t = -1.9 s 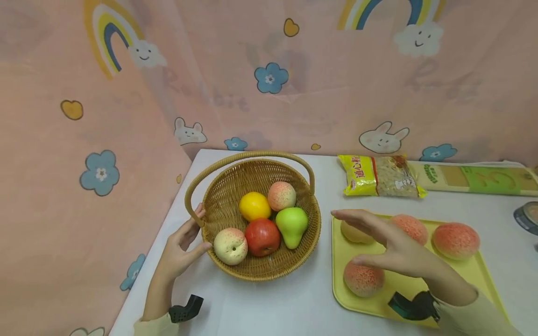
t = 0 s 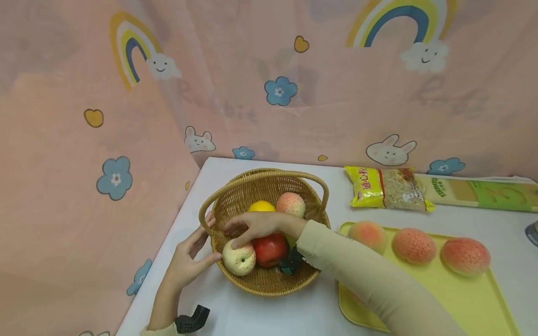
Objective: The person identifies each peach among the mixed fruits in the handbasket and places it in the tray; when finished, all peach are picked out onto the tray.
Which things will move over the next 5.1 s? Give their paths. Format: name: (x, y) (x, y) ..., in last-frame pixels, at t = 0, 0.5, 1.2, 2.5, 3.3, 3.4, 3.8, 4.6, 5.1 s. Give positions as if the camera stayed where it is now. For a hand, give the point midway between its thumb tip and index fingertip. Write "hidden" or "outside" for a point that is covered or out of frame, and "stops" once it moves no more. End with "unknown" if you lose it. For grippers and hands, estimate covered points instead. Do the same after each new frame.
pink and cream peach: (239, 258) (239, 257) (236, 233) (317, 231) (414, 272) (422, 278) (428, 289) (429, 303) (430, 306)
right hand: (236, 237) (240, 252) (238, 232) (319, 229) (414, 266) (421, 269) (428, 281) (428, 292) (431, 276)

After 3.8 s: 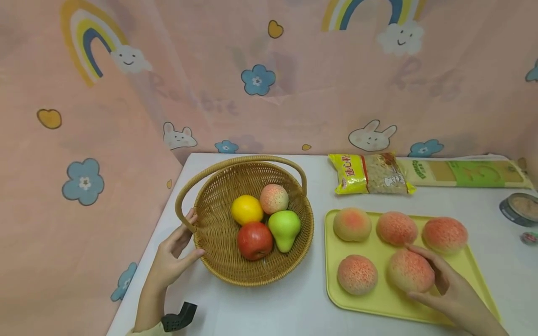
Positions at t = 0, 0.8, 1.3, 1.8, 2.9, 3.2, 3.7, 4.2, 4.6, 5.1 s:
pink and cream peach: (410, 271) (411, 284) stops
right hand: (410, 263) (411, 274) (413, 259) (369, 245) (249, 181) (252, 181) (261, 185) (262, 188) (264, 193) (269, 200)

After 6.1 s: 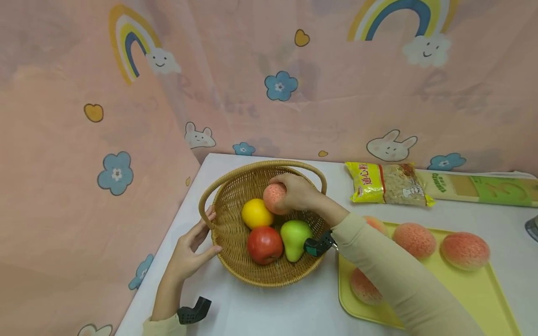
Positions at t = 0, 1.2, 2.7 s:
speckled pink peach: (277, 198) (316, 220) (484, 306)
right hand: (280, 194) (322, 216) (488, 289)

